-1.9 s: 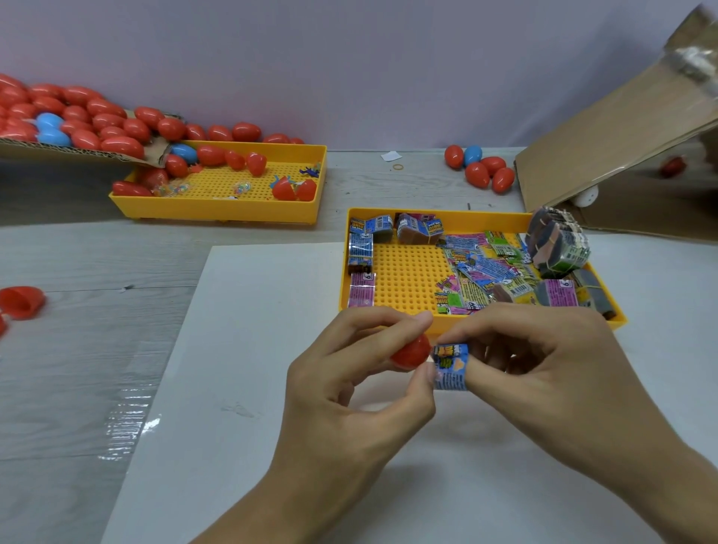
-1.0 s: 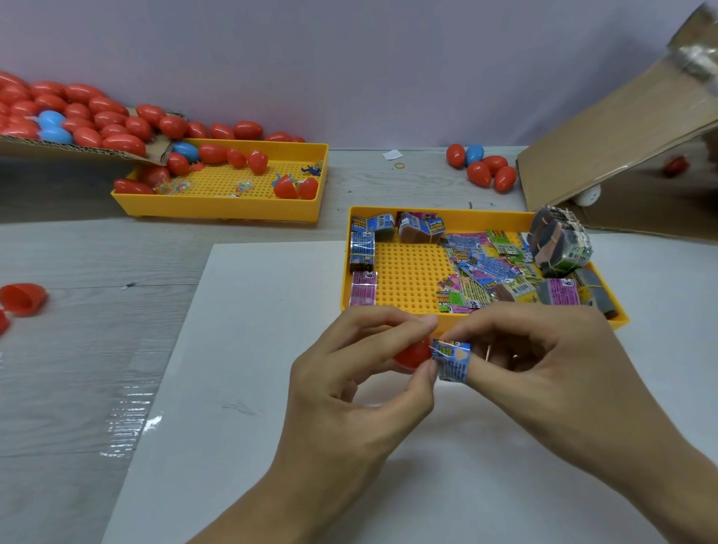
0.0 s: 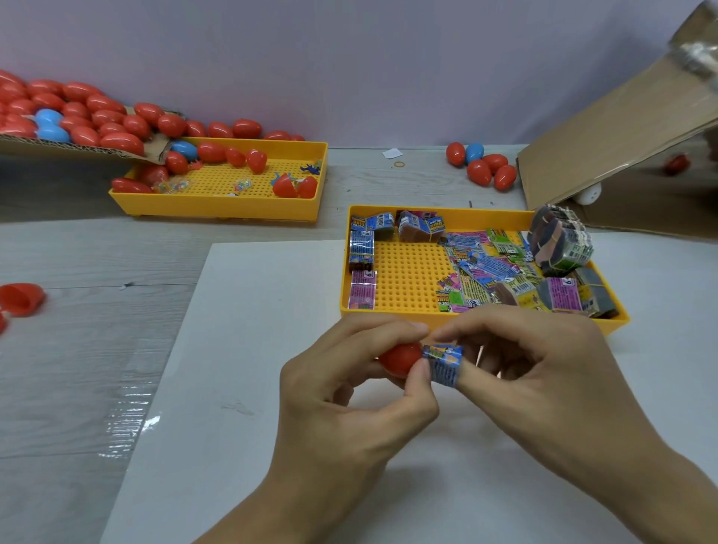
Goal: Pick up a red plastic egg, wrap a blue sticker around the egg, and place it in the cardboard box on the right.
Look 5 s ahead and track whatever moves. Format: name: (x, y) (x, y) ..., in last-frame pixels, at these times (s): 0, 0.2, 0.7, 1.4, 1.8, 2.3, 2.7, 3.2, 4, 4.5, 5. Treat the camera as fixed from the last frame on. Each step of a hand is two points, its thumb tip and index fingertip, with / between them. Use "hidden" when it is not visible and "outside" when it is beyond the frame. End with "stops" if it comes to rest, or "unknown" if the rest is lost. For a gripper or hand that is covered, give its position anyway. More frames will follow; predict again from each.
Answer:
red plastic egg: (401, 358) (390, 352) (380, 342) (396, 341) (419, 345) (426, 347) (443, 356) (425, 343) (419, 328) (414, 347) outside
blue sticker sleeve: (443, 363) (432, 356) (417, 348) (427, 353) (447, 357) (444, 363) (449, 360) (433, 347) (419, 325) (419, 347) outside
left hand: (423, 366)/(426, 322) (412, 361)/(418, 319) (399, 354)/(396, 297) (402, 356)/(413, 297) (422, 351)/(428, 297) (423, 358)/(429, 292) (426, 359)/(433, 280) (434, 367)/(423, 297) (425, 350)/(398, 289) (392, 312)/(403, 340) (377, 326)/(394, 359)
right hand: (441, 365)/(431, 354) (443, 359)/(440, 346) (431, 355)/(433, 342) (463, 331)/(410, 350) (459, 349)/(404, 340) (438, 335)/(403, 335) (447, 326)/(409, 330) (452, 305)/(415, 331) (443, 359)/(429, 307) (447, 332)/(424, 325) outside

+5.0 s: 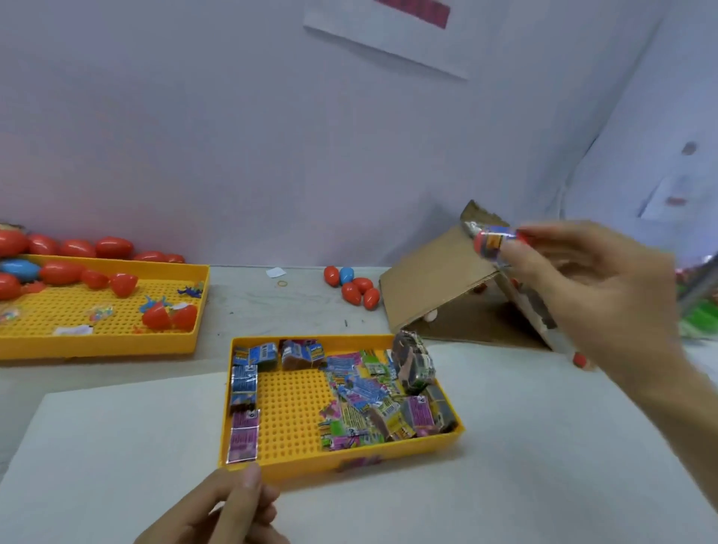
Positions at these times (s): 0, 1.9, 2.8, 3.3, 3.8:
red plastic egg: hidden (206, 220) (300, 462) (295, 467) (292, 465)
left hand: (260, 477)/(279, 518) (217, 210)/(206, 197) (298, 460)/(289, 433) (269, 472)/(285, 460) (281, 483)/(275, 438)
right hand: (511, 235)/(515, 226) (258, 449)/(274, 481) (320, 426)/(307, 500) (316, 442)/(308, 510) (309, 480)/(287, 444)

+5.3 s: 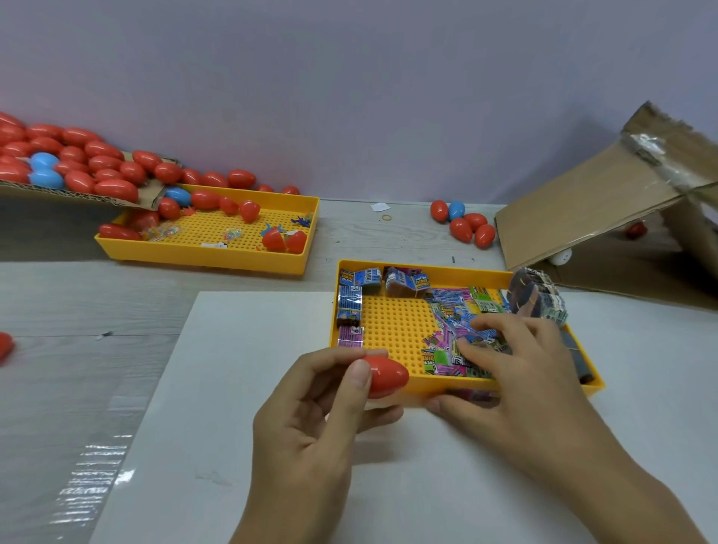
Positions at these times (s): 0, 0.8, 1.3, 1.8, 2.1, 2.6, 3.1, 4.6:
red plastic egg: (381, 376) (367, 389) (356, 411) (352, 426) (336, 417) (342, 411) (345, 413) (384, 396)
blue sticker sleeve: hidden (463, 327) (470, 313) (423, 388) (404, 377) (416, 387) (416, 400) (425, 402)
yellow sticker sleeve: hidden hidden (481, 349) (448, 441) hidden hidden hidden hidden
left hand: (362, 379)/(375, 363) (335, 375)/(380, 372) (338, 384)/(377, 396) (413, 408)/(416, 410) (389, 395)/(388, 409) (399, 405)/(392, 402) (403, 410)/(391, 419) (406, 410)/(409, 360)
right hand: (424, 407)/(454, 361) (492, 330)/(484, 312) (500, 311)/(493, 351) (451, 384)/(469, 426) (422, 435)/(432, 377) (418, 404)/(432, 414) (443, 441)/(451, 431) (436, 387)/(415, 376)

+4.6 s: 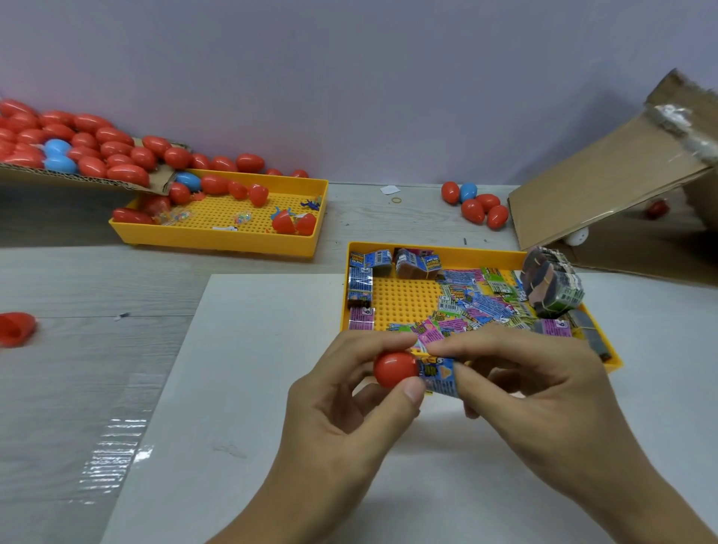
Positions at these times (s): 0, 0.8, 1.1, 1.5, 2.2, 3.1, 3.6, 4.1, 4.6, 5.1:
red plastic egg: (396, 370) (396, 373) (392, 366) (391, 356) (417, 373) (425, 375) (423, 376) (428, 379) (435, 385) (423, 362)
blue sticker sleeve: (438, 376) (436, 377) (426, 372) (420, 362) (444, 380) (450, 382) (448, 385) (450, 388) (447, 392) (426, 365)
left hand: (418, 383)/(421, 335) (423, 390)/(422, 335) (411, 388)/(399, 320) (401, 373)/(401, 320) (437, 401)/(431, 334) (438, 409)/(427, 330) (439, 412)/(434, 339) (443, 408)/(437, 334) (452, 401)/(439, 340) (413, 368)/(405, 308)
right hand: (449, 362)/(427, 350) (439, 364)/(423, 352) (440, 364)/(412, 341) (445, 356)/(412, 353) (443, 364)/(404, 374) (444, 360)/(405, 374) (442, 357)/(407, 361) (440, 365)/(410, 368) (435, 357)/(407, 377) (449, 363)/(417, 345)

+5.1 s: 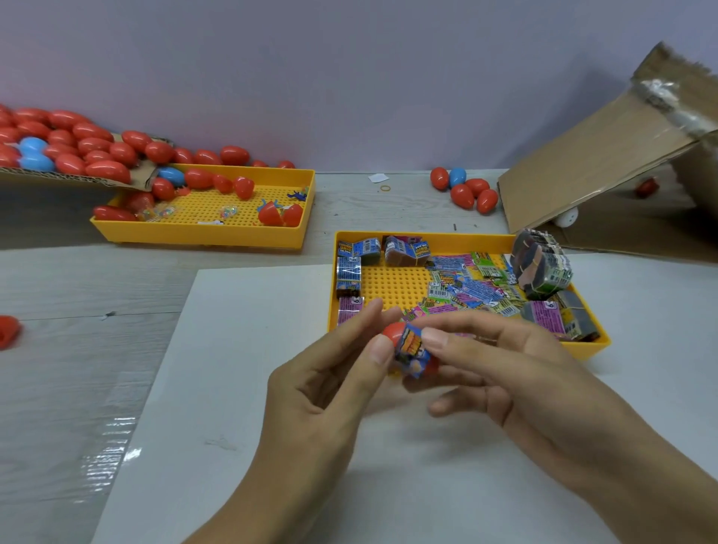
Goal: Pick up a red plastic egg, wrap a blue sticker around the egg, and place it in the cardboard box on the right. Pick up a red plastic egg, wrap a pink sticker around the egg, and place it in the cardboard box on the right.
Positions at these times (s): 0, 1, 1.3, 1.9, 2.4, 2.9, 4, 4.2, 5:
red plastic egg: (408, 348) (470, 272) outside hidden hidden hidden hidden hidden hidden
blue sticker sleeve: (412, 350) (476, 273) outside hidden hidden hidden hidden hidden hidden
red plastic egg: (233, 155) (233, 155) (233, 155) (233, 155) (233, 155) (244, 146) (390, 359) (392, 355) (399, 354)
left hand: (398, 353)/(389, 294) (377, 346)/(379, 359) (365, 350)/(387, 381) (383, 336)/(381, 370) (202, 145)/(211, 137) (249, 147)/(225, 158) (406, 396)/(384, 329) (400, 390)/(391, 344) (374, 376)/(386, 327)
right hand: (433, 347)/(403, 331) (489, 260)/(480, 246) outside (373, 329)/(357, 339) (357, 342)/(345, 357) (334, 330)/(342, 339) (402, 337)/(394, 391) (411, 337)/(404, 385) (407, 382)/(399, 327)

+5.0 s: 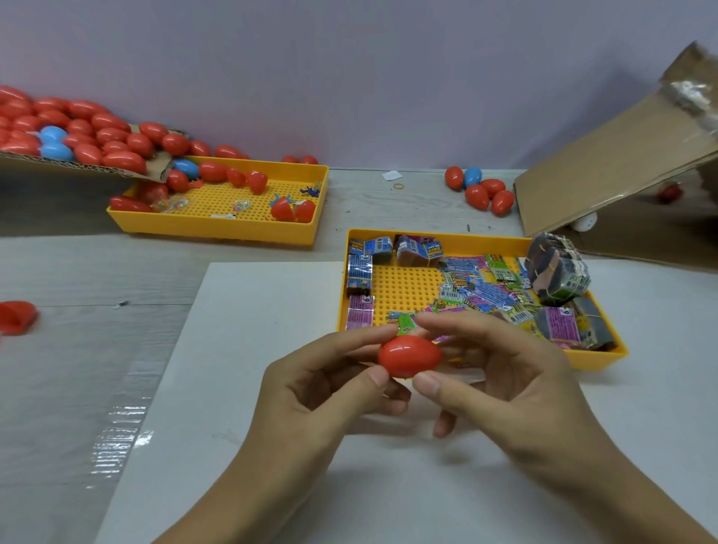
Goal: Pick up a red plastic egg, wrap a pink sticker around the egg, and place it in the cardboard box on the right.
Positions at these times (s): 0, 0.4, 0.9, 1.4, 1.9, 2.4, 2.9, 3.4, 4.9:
red plastic egg: (409, 356) (407, 373) (392, 354) (376, 366) (358, 387) (342, 386) (346, 393) (348, 383) (385, 379)
pink sticker sleeve: (487, 358) (487, 358) (487, 358) (489, 364) (442, 342) (408, 366) (412, 378) (414, 378) (431, 389)
left hand: (384, 378)/(398, 328) (385, 360)/(405, 358) (366, 347)/(389, 335) (367, 368)/(377, 347) (361, 362)/(387, 383) (393, 368)/(397, 390) (407, 378)/(403, 404) (421, 404)/(401, 389) (403, 391)/(416, 349)
right hand: (418, 385)/(412, 329) (438, 364)/(416, 369) (426, 354)/(444, 307) (440, 365)/(448, 356) (462, 373)/(464, 347) (411, 406)/(417, 314) (415, 419)/(415, 397) (433, 412)/(426, 393) (431, 390)/(424, 366)

